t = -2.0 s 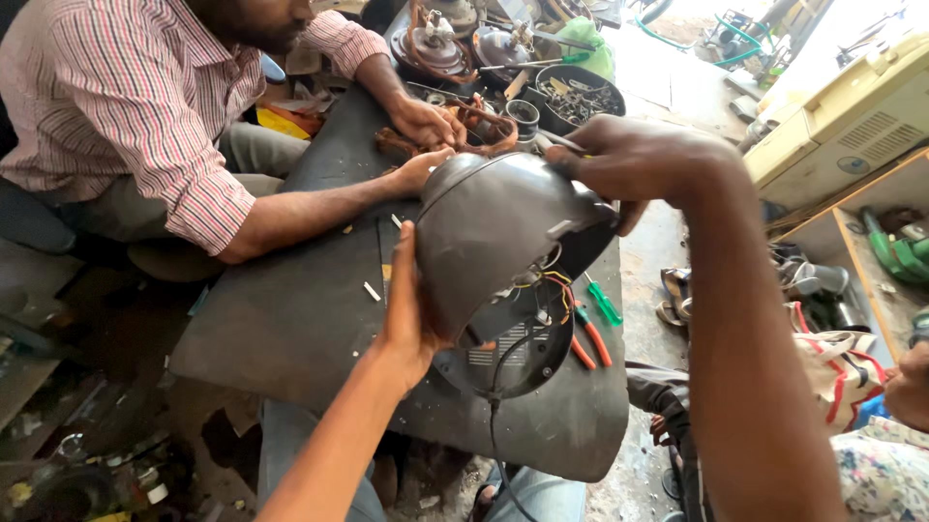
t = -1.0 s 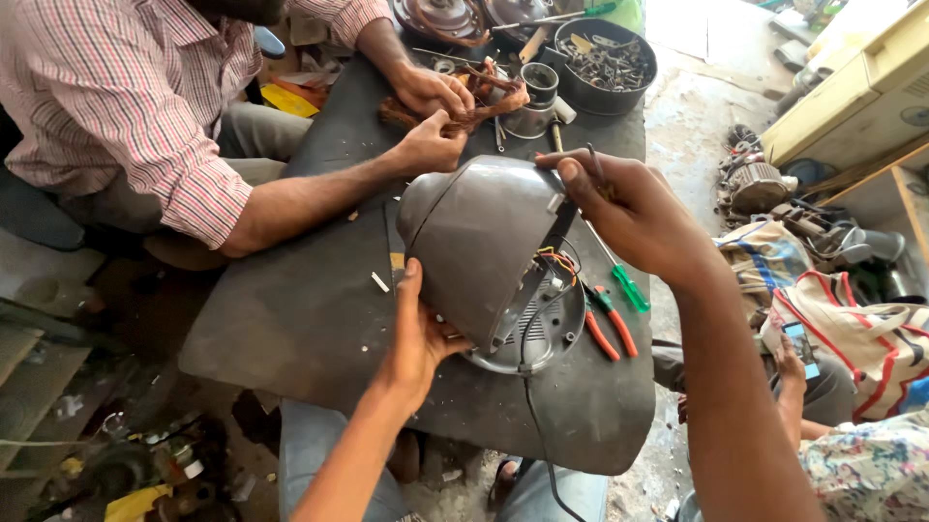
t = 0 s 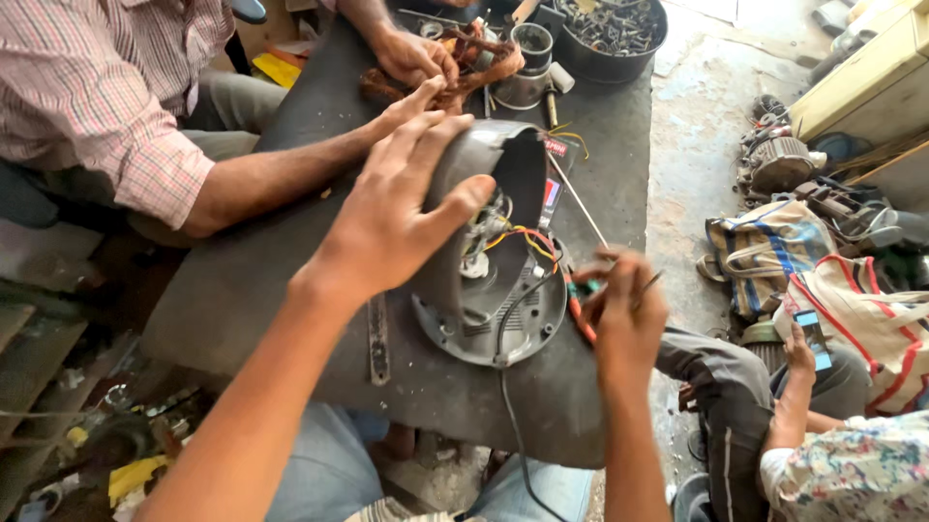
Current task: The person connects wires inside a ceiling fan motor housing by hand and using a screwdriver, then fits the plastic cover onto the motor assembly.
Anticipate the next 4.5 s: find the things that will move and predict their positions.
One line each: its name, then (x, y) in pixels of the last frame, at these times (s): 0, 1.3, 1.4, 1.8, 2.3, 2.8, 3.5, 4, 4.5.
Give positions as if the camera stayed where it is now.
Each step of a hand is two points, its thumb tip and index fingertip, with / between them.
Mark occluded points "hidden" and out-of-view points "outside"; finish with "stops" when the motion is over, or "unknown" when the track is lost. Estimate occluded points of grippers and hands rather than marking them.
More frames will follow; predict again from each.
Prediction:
small yellow-handled screwdriver: (639, 293) (589, 328) (584, 333) (576, 292) (563, 292) (555, 292) (555, 303) stops
left hand: (485, 194)/(459, 119) (455, 222)/(445, 140) (456, 229)/(444, 141) (457, 224)/(437, 137) (460, 218)/(439, 137) (460, 213)/(440, 130) (464, 213)/(452, 134) (464, 212)/(458, 139) (464, 217)/(461, 141)
right hand: (624, 259)/(599, 254) (553, 301)/(550, 292) (561, 305)/(548, 295) (538, 280)/(549, 265) (532, 278)/(542, 272) (534, 276)/(540, 271) (540, 286)/(543, 278) (537, 291)/(546, 285) (538, 293)/(546, 286)

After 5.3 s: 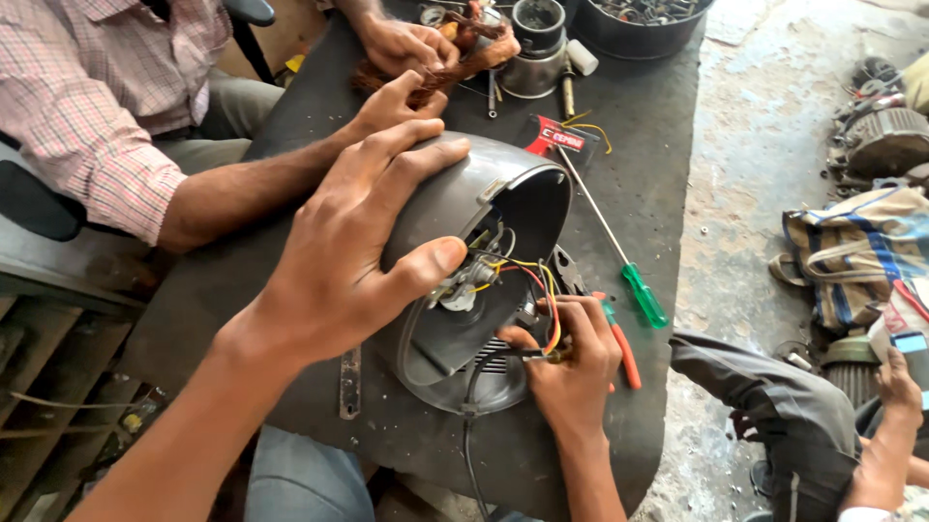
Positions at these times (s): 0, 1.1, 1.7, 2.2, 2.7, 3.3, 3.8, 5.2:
grey plastic motor housing: (462, 239) (484, 247) (487, 242) (495, 244) (495, 242) (505, 257) (477, 246) (479, 227)
small yellow-handled screwdriver: (556, 348) (586, 342) (458, 380) (444, 381) (467, 372) (631, 398) (593, 245) (591, 359)
left hand: (455, 247)/(452, 144) (484, 346)/(504, 201) (447, 332)/(484, 183) (458, 333)/(497, 183) (457, 340)/(495, 185) (497, 355)/(542, 218) (494, 357)/(544, 266) (414, 140)/(407, 121)
right hand: (506, 326)/(543, 306) (567, 312)/(574, 274) (462, 360)/(463, 267) (452, 373)/(447, 272) (465, 364)/(457, 276) (612, 333)/(606, 311) (573, 238)/(553, 164) (583, 333)/(610, 323)

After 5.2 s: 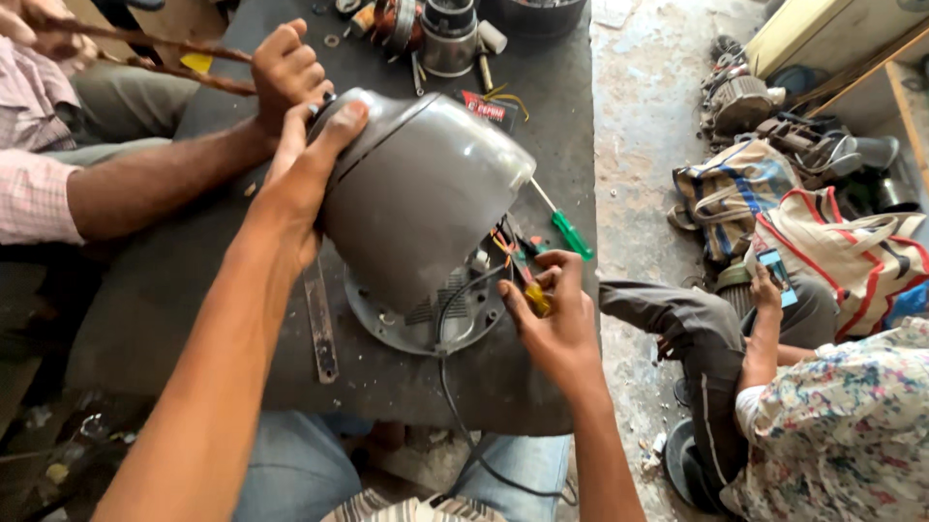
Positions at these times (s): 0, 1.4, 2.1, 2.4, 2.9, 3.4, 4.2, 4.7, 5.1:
grey plastic motor housing: (421, 188) (408, 168) (411, 169) (415, 170) (412, 169) (410, 171) (390, 182) (405, 178) (435, 181)
small yellow-handled screwdriver: (533, 293) (493, 293) (492, 291) (491, 290) (502, 278) (490, 292) (495, 275) (500, 290) (496, 294)
left hand: (353, 111)/(339, 100) (358, 85)/(337, 76) (357, 87)/(338, 74) (361, 86)/(344, 73) (353, 92)/(332, 76) (352, 91)/(334, 77) (328, 100)/(355, 114) (342, 98)/(341, 88) (377, 102)/(349, 69)
right hand: (523, 271)/(543, 260) (484, 281)/(496, 258) (485, 285)/(493, 262) (487, 283)/(492, 261) (497, 283)/(506, 255) (486, 290)/(496, 252) stops

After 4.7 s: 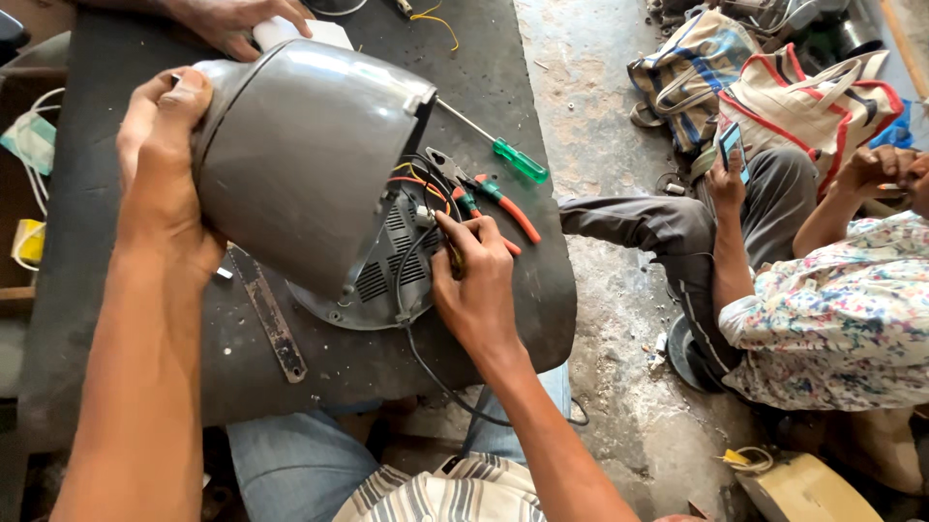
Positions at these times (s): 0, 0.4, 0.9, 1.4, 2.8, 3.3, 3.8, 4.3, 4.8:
grey plastic motor housing: (308, 157) (338, 152) (292, 141) (295, 147) (299, 144) (301, 150) (297, 150) stops
left hand: (189, 80)/(198, 67) (227, 75)/(191, 41) (156, 77)/(160, 69) (161, 97)/(166, 84) (172, 111)/(162, 90) (162, 101)/(159, 83) (162, 104)/(150, 73) (152, 101)/(150, 72) (158, 113)/(146, 83)

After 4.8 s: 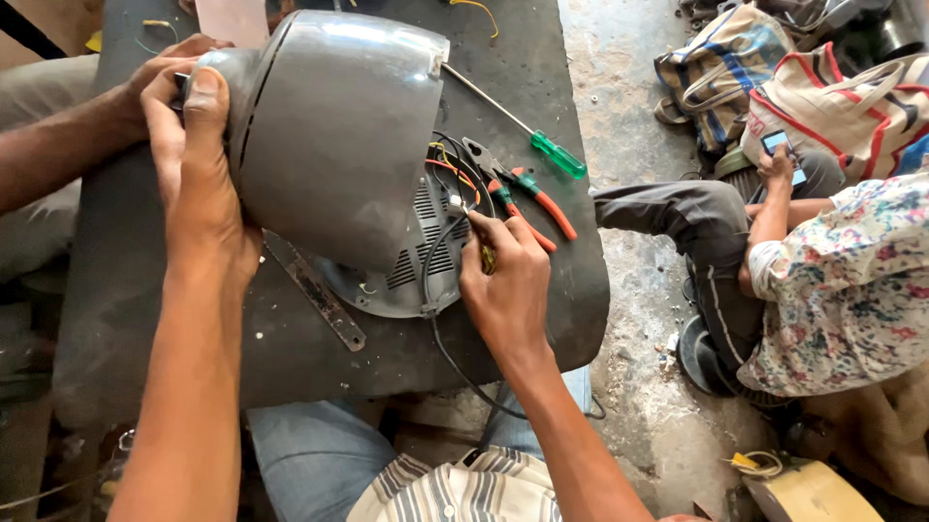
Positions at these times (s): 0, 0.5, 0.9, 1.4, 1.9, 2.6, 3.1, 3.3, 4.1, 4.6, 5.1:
grey plastic motor housing: (331, 133) (331, 134) (310, 134) (326, 133) (327, 132) (321, 136) (326, 134) (328, 135) (331, 140) (335, 138) (321, 138)
small yellow-handled screwdriver: (485, 249) (483, 245) (478, 228) (487, 232) (485, 250) (487, 239) (478, 252) (478, 252) (481, 252) (487, 253) (477, 249)
left hand: (205, 90)/(186, 60) (207, 90)/(188, 54) (180, 94)/(175, 64) (192, 82)/(184, 61) (194, 79)/(185, 51) (190, 83)/(180, 48) (193, 79)/(187, 53) (198, 92)/(182, 61) (198, 87)/(191, 67) (203, 92)/(196, 63) (191, 84)/(194, 66)
right hand: (472, 233)/(473, 211) (469, 230)/(472, 210) (467, 224)/(472, 208) (483, 227)/(492, 202) (472, 237)/(471, 212) (477, 225)/(493, 200) (466, 242)/(468, 211) (468, 238)/(467, 208) (472, 237)/(471, 204) (472, 233)/(470, 203) (465, 235)/(470, 216)

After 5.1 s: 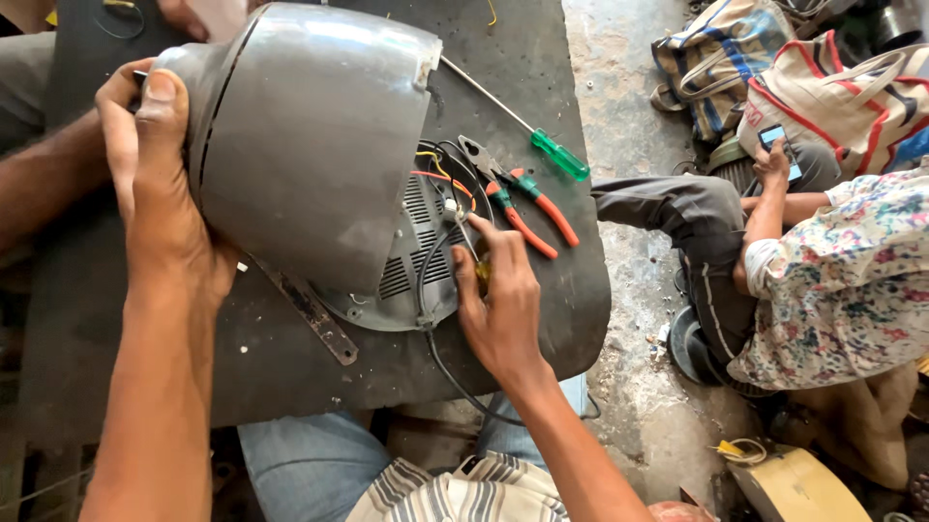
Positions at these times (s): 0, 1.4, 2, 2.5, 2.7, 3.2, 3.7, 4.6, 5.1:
grey plastic motor housing: (308, 142) (309, 143) (296, 152) (325, 154) (338, 158) (350, 170) (351, 168) (344, 177) (340, 160)
small yellow-handled screwdriver: (478, 261) (470, 222) (469, 215) (464, 201) (474, 192) (504, 200) (479, 202) (491, 207) (499, 209)
left hand: (154, 83)/(158, 56) (156, 87)/(163, 59) (144, 71)/(147, 41) (159, 97)/(157, 68) (168, 98)/(162, 66) (189, 101)/(190, 83) (180, 104)/(171, 76) (173, 107)/(165, 82) (160, 92)/(150, 67)
right hand: (465, 246)/(470, 226) (477, 241)/(475, 213) (466, 247)/(471, 226) (443, 206)/(451, 190) (454, 195)/(462, 191) (464, 198)/(472, 202) (460, 208)/(468, 206) (465, 220)/(463, 209) (496, 223)/(495, 214)

